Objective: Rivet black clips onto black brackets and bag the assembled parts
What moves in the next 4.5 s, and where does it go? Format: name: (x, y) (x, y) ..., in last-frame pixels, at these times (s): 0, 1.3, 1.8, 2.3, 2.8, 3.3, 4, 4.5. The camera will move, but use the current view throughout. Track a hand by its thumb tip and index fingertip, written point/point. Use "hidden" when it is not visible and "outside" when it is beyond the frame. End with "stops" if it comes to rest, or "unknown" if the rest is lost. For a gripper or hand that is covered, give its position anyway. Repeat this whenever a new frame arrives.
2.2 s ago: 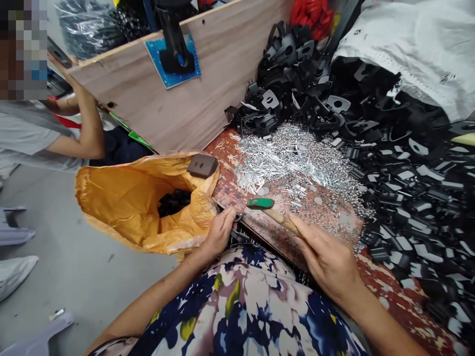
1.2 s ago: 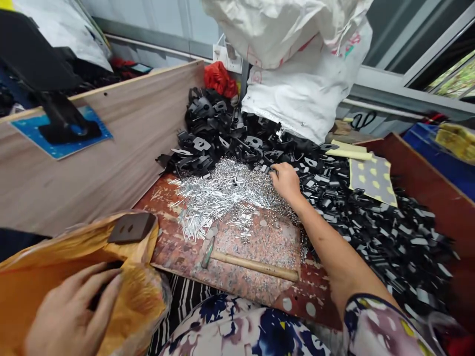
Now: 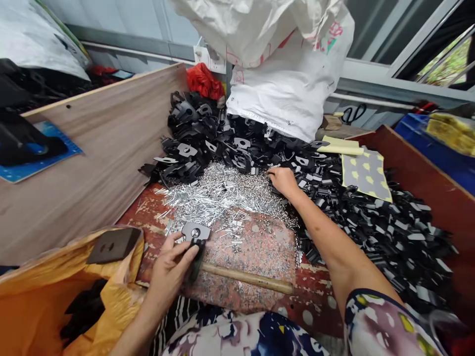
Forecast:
black bracket: (195, 235) (216, 255) (233, 263) (226, 259) (218, 247) (215, 251) (200, 250) (189, 252)
small black clip: hidden (264, 230) (280, 245) (252, 251) (219, 259) (207, 261) (194, 266) hidden
left hand: (199, 247)/(199, 254) (212, 269)/(211, 271) (230, 271)/(228, 276) (223, 260)/(212, 278) (218, 255)/(206, 273) (210, 257)/(205, 269) (193, 250)/(200, 256) (187, 256)/(188, 266)
right hand: (271, 175)/(266, 175) (265, 235)/(258, 235) (265, 244)/(261, 245) (251, 216)/(244, 220) (224, 263)/(218, 265) (246, 219)/(246, 223) (211, 260)/(197, 265) (185, 280)/(176, 287)

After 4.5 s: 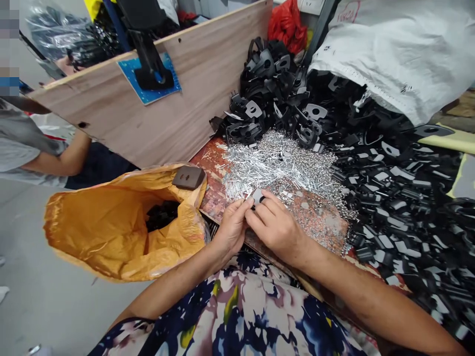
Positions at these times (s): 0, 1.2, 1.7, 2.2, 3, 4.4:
wooden-handled hammer: hidden (258, 236) (265, 233) (287, 235) stops
black bracket: (257, 200) (223, 230) (220, 226) (171, 210) hidden hidden
black bracket: hidden hidden hidden hidden (255, 205) (295, 227)
left hand: (256, 201)/(250, 211) (224, 220)/(224, 235) (217, 219)/(224, 223) (175, 212)/(178, 212) (263, 214)/(257, 216) (296, 236)/(296, 242)
right hand: (254, 219)/(242, 222) (278, 248)/(264, 229) (274, 240)/(266, 224) (310, 166)/(303, 163) (316, 160)/(305, 154) (300, 229)/(288, 224)

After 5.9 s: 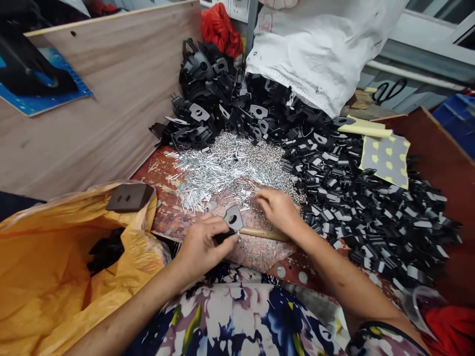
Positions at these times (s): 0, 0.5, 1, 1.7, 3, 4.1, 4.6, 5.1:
wooden-handled hammer: (252, 232) (252, 232) (252, 232) (252, 232) (225, 241) (250, 234) stops
black bracket: (232, 222) (217, 214) (220, 210) (213, 208) (180, 244) hidden hidden hidden
small black clip: (223, 235) (208, 225) (212, 223) hidden hidden hidden hidden hidden
left hand: (235, 235)/(224, 246) (208, 218)/(207, 227) (211, 211)/(215, 219) (210, 211)/(207, 222) (177, 236)/(182, 251) unknown
right hand: (257, 203)/(253, 207) (259, 190)/(255, 192) (229, 222)/(214, 223) (209, 232)/(205, 234) (244, 253)/(230, 235) (254, 193)/(250, 196) (260, 131)/(255, 130) (262, 172)/(260, 168)

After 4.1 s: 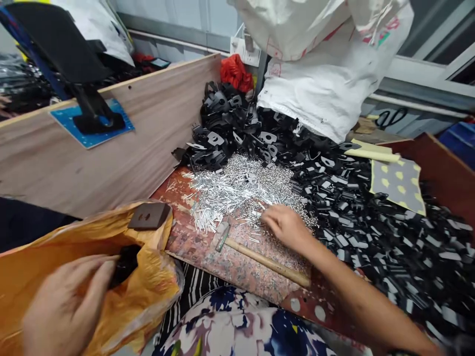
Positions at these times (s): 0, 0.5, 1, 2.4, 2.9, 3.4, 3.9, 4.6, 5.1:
black bracket: hidden hidden (270, 203) (249, 242) (253, 248) (261, 243) (250, 247) (217, 258) (231, 249)
small black clip: hidden hidden hidden (292, 220) (289, 225) (262, 251) (248, 256) (213, 266) (218, 268)
right hand: (266, 215)/(261, 218) (270, 155)/(265, 154) (274, 195)/(271, 191) (292, 221)/(288, 218) (290, 226)/(285, 223) (269, 243)/(257, 238) (253, 260)/(242, 248) (234, 244)/(234, 245) (239, 271)/(242, 258)

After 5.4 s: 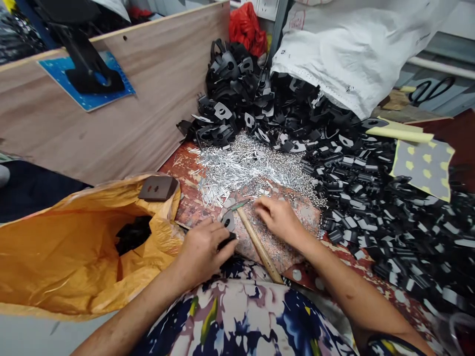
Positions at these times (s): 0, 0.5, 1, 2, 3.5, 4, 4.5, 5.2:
wooden-handled hammer: (257, 243) (257, 243) (257, 239) (257, 233) (255, 232) (263, 227) stops
black bracket: (227, 225) (223, 216) (231, 210) (196, 243) hidden hidden hidden hidden
black bracket: hidden hidden hidden hidden hidden (282, 139) (237, 200) (273, 207)
small black clip: (228, 239) (213, 225) (226, 223) hidden hidden hidden hidden hidden
silver rivet pin: hidden (247, 196) (228, 219) (204, 238) hidden hidden hidden hidden
left hand: (237, 242)/(229, 251) (213, 218)/(212, 225) (225, 210)/(227, 216) (195, 235)/(203, 235) unknown
right hand: (254, 214)/(251, 215) (260, 199)/(251, 201) (233, 217)/(232, 222) (263, 242)/(268, 242) (258, 225)/(251, 218) (283, 153)/(275, 155) unknown

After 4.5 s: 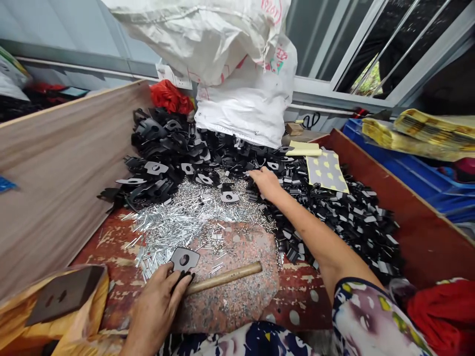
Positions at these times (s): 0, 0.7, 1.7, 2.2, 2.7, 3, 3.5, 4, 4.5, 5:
wooden-handled hammer: (218, 280) (218, 280) (218, 280) (218, 280) (218, 280) (218, 280) (218, 280) (218, 280) (218, 280) (210, 291)
black bracket: (183, 262) (216, 260) (194, 271) (184, 268) (183, 288) (177, 293) (166, 292) (161, 291) (159, 302) outside
small black clip: hidden (231, 233) (191, 284) (187, 285) (173, 314) (162, 313) (149, 317) (153, 316) (152, 321) hidden
silver rivet pin: hidden hidden hidden hidden hidden hidden (197, 268) (150, 306) (130, 332) outside
left hand: (187, 278)/(184, 285) (210, 271)/(211, 277) (191, 289)/(191, 290) (194, 291)/(190, 294) (187, 313)/(174, 335) (167, 311)/(158, 331) (143, 295)/(156, 302) (154, 296)/(161, 302) (137, 316)/(152, 312) outside/(120, 349)

